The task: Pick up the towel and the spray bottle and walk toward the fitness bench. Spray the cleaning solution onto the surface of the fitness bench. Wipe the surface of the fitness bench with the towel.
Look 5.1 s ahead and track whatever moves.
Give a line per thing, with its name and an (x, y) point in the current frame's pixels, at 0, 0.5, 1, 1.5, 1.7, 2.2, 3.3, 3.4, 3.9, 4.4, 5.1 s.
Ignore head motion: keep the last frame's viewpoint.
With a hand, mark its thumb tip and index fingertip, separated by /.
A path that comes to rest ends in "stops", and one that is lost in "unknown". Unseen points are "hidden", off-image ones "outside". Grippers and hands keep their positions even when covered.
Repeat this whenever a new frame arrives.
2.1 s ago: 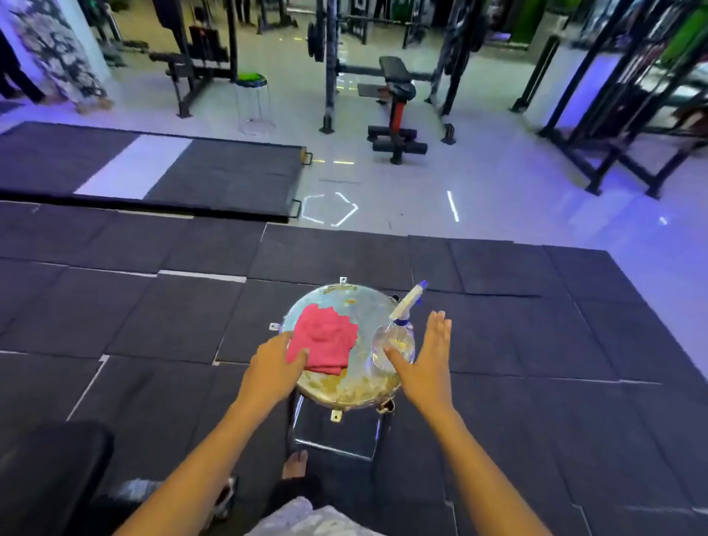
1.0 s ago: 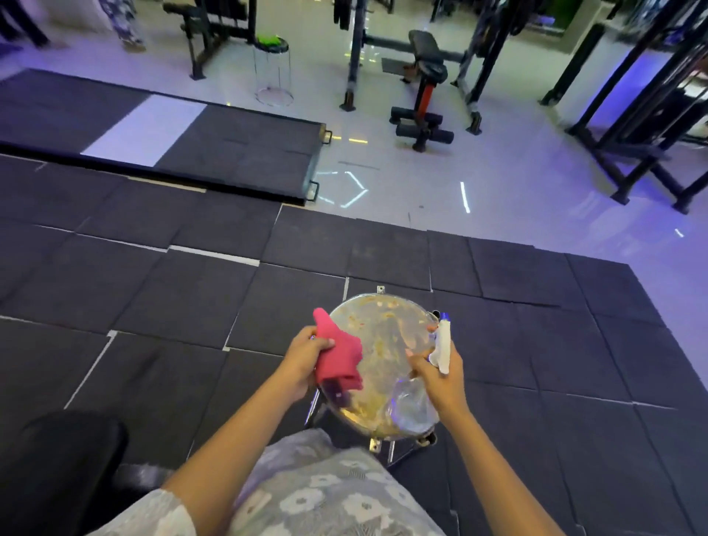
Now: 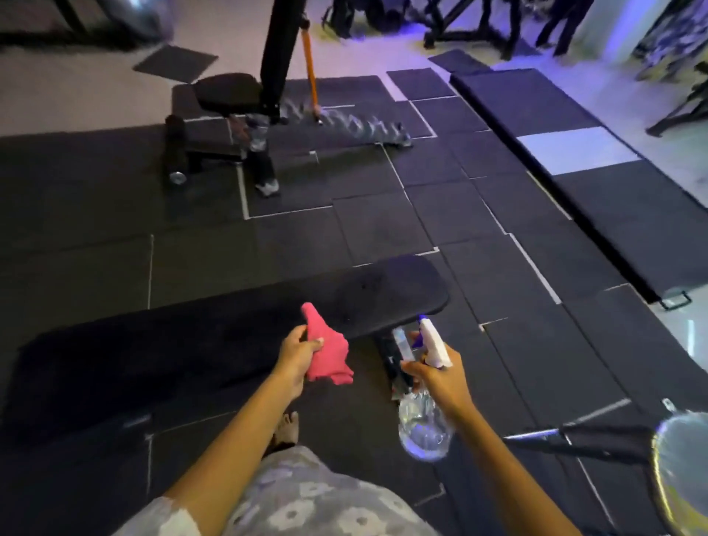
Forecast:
pink towel: (327, 350) (224, 309) (213, 333) stops
clear spray bottle with white and blue nozzle: (426, 396) (302, 325) (308, 326) (322, 321) (335, 310) (418, 293) (311, 305) (297, 290) (230, 277) (238, 279) (238, 279)
left hand: (321, 343)/(322, 333) (214, 303)/(212, 297) (225, 348)/(200, 341) (291, 321)/(277, 309) (315, 316)/(301, 298) (384, 303)/(377, 284) (280, 323)/(272, 312) (270, 319)/(262, 306) (224, 325)/(213, 315) (216, 336)/(205, 324) (221, 362)/(219, 360)
right hand: (406, 370)/(409, 339) (286, 316)/(293, 301) (289, 323)/(288, 309) (304, 316)/(302, 315) (322, 302)/(323, 303) (408, 278)/(410, 280) (301, 308)/(297, 294) (291, 292)/(287, 277) (228, 275)/(221, 258) (243, 306)/(257, 294) (236, 325)/(240, 329)

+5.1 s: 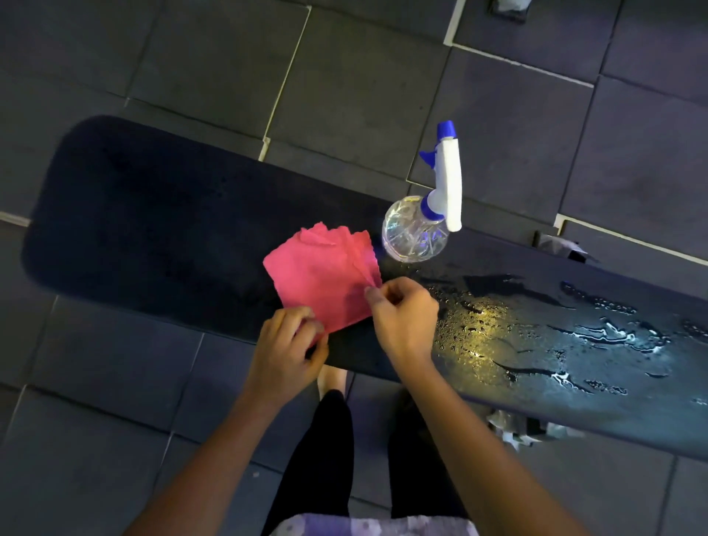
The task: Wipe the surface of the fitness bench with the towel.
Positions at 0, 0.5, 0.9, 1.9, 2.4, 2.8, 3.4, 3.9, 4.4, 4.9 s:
pink towel: (323, 275) (329, 290) (459, 333) (499, 299) (498, 277) (551, 330) (550, 290) (658, 311) (583, 312) (651, 309)
left hand: (318, 334)/(317, 329) (309, 350)/(320, 344) (410, 350)/(424, 355) (427, 313)/(434, 281) (452, 316)/(451, 281) (470, 315)/(468, 279) (494, 325)/(487, 287) (525, 334)/(520, 298) (529, 336)/(529, 298) (616, 348)/(602, 309)
right hand: (371, 287)/(375, 299) (359, 309)/(369, 317) (487, 345)/(515, 348) (453, 310)/(481, 271) (467, 288)/(474, 245) (526, 349)/(538, 304) (529, 311)/(543, 262) (651, 340)/(668, 278) (556, 324)/(563, 282) (642, 327)/(647, 290)

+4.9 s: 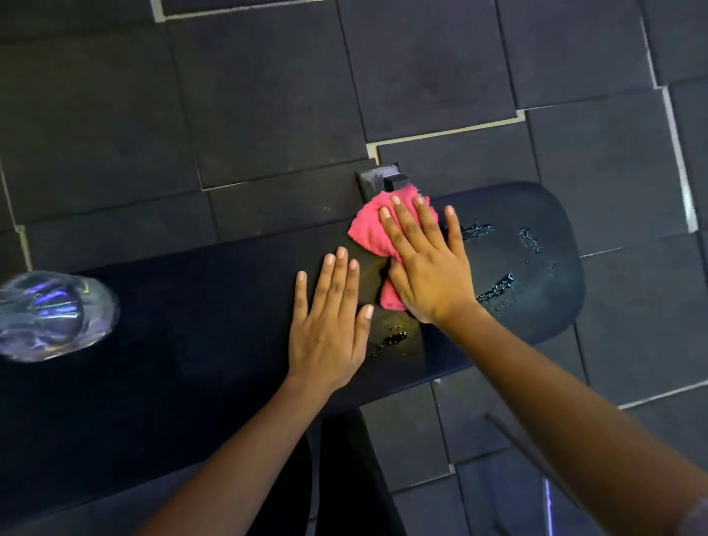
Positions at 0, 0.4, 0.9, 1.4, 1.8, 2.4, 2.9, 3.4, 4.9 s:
pink towel: (396, 234) (470, 220) (489, 246) (500, 228) (562, 252) (498, 271) (508, 314) (531, 292) (375, 259)
left hand: (365, 303)/(348, 263) (404, 306)/(388, 265) (415, 305)/(397, 262) (412, 303)/(398, 263) (414, 303)/(398, 263) (416, 303)/(400, 264) (414, 303)/(399, 264) (356, 331)/(348, 284) (287, 337)/(283, 295)
right hand: (393, 260)/(387, 216) (469, 235)/(465, 199) (458, 265)/(458, 217) (478, 237)/(480, 196) (551, 256)/(575, 226) (471, 270)/(491, 230) (474, 325)/(514, 297) (508, 304)/(535, 265) (350, 263)/(364, 220)

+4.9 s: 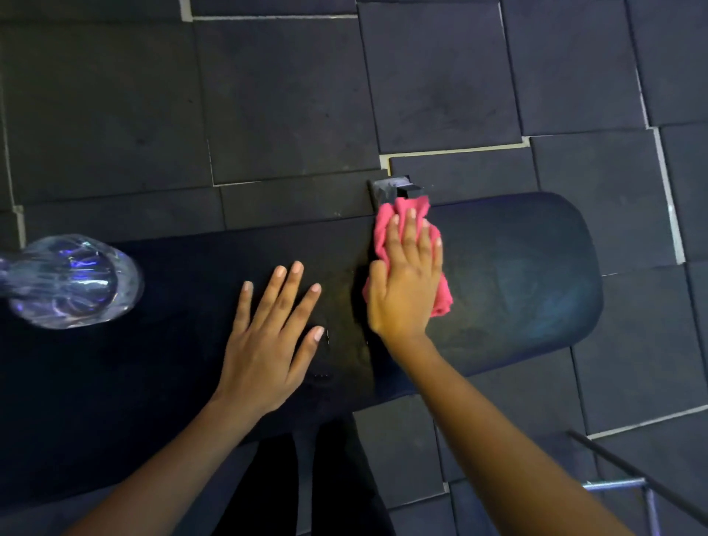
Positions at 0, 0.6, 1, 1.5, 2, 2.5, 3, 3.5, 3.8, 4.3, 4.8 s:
pink towel: (407, 254) (357, 267) (355, 263) (364, 310) (397, 335) (437, 331) (468, 347) (452, 339) (324, 379) (280, 386) (299, 292)
left hand: (315, 326)/(312, 284) (291, 325)/(276, 283) (292, 327)/(276, 284) (284, 328)/(273, 288) (287, 329)/(273, 286) (286, 329)/(272, 287) (328, 357)/(312, 302) (318, 358)/(312, 309) (242, 353)/(238, 310) (194, 373)/(198, 329) (194, 371)/(189, 326)
right hand: (384, 255)/(397, 216) (337, 301)/(327, 249) (326, 282)/(333, 232) (338, 327)/(351, 274) (379, 363)/(389, 307) (434, 356)/(439, 308) (479, 361)/(480, 314) (424, 355)/(442, 311) (293, 404)/(301, 350) (245, 414)/(259, 356) (279, 292)/(285, 251)

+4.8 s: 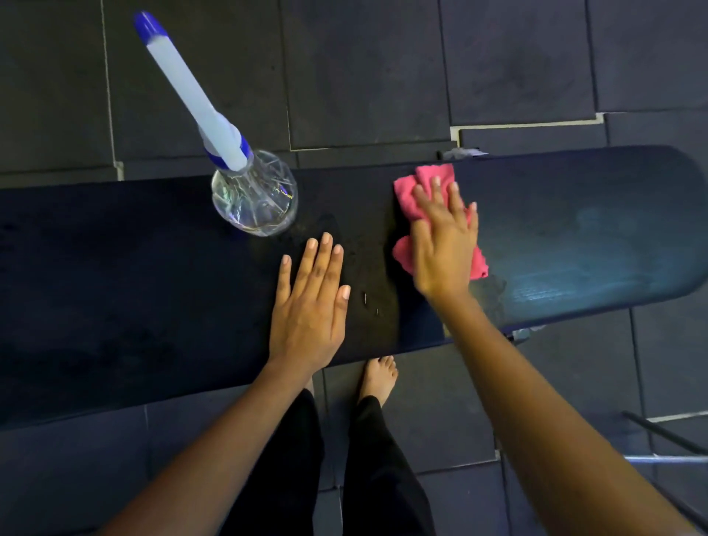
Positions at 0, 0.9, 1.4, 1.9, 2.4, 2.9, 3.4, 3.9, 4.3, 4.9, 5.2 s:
pink towel: (437, 221) (378, 219) (392, 214) (405, 322) (377, 227) (384, 214) (353, 303) (389, 262) (356, 273) (352, 280) (352, 280)
clear spray bottle with white and blue nozzle: (238, 166) (238, 166) (238, 166) (238, 166) (238, 166) (238, 166) (238, 166) (238, 166) (238, 166) (223, 166) (223, 187)
left hand: (340, 286)/(332, 248) (329, 285)/(314, 250) (326, 286)/(315, 252) (329, 293)/(317, 259) (325, 292)/(316, 258) (267, 316)/(259, 281) (262, 305)/(257, 269) (246, 302)/(248, 267) (252, 316)/(249, 275) (203, 301)/(202, 262) (194, 301)/(199, 262)
right hand: (425, 216)/(421, 184) (353, 238)/(333, 204) (367, 216)/(352, 177) (386, 333)/(361, 296) (351, 241)/(338, 205) (389, 219)/(374, 173) (330, 350)/(299, 314) (411, 260)/(380, 187) (311, 294)/(327, 248) (178, 177)/(213, 128) (176, 184)/(222, 88)

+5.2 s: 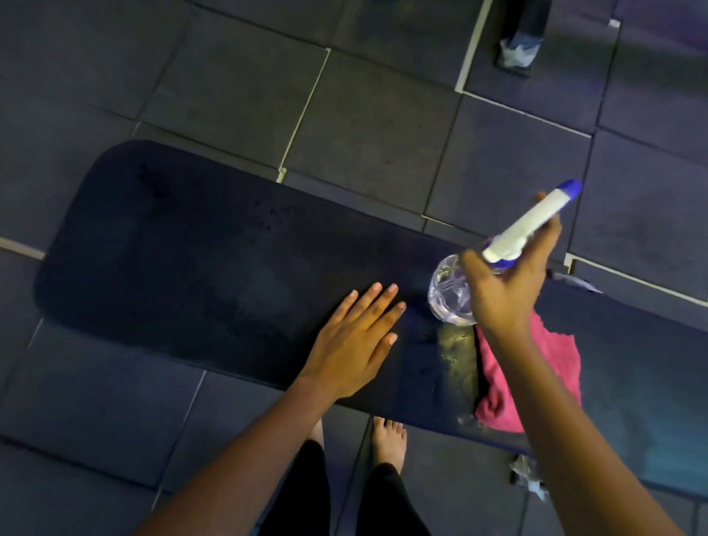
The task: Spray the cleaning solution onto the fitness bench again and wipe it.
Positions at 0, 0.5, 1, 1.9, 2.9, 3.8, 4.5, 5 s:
pink towel: (529, 374) (529, 374) (529, 374) (529, 374) (529, 374) (535, 374) (546, 375) (537, 290)
clear spray bottle with white and blue nozzle: (487, 265) (465, 339) (310, 315) (431, 468) (687, 333) (674, 308) stops
left hand: (389, 332)/(398, 300) (372, 322)/(379, 293) (234, 247)/(236, 217) (368, 355)/(367, 317) (501, 380)/(473, 361) (508, 400)/(498, 388) (525, 374)/(507, 373) (504, 269)/(489, 235)
right hand: (467, 253)/(532, 203) (445, 310)/(435, 283) (277, 282)/(266, 288) (399, 420)/(388, 426) (681, 307)/outside (558, 398)/(566, 412) (557, 392)/(578, 400) (581, 283)/(605, 279)

